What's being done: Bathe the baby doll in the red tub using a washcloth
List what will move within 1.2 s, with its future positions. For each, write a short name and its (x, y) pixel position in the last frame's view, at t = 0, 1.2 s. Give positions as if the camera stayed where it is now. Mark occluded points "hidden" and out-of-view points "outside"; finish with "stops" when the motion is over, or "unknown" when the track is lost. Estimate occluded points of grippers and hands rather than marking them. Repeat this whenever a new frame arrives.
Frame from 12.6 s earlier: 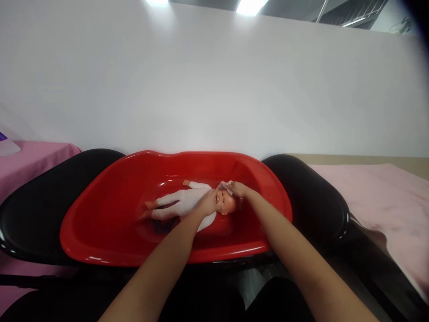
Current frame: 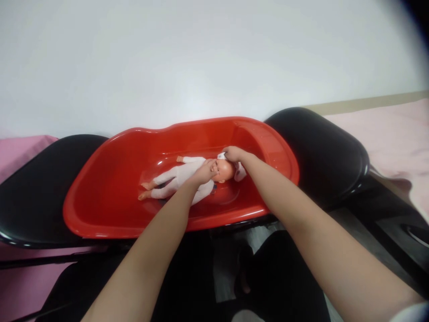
white washcloth: (231, 164) (211, 155)

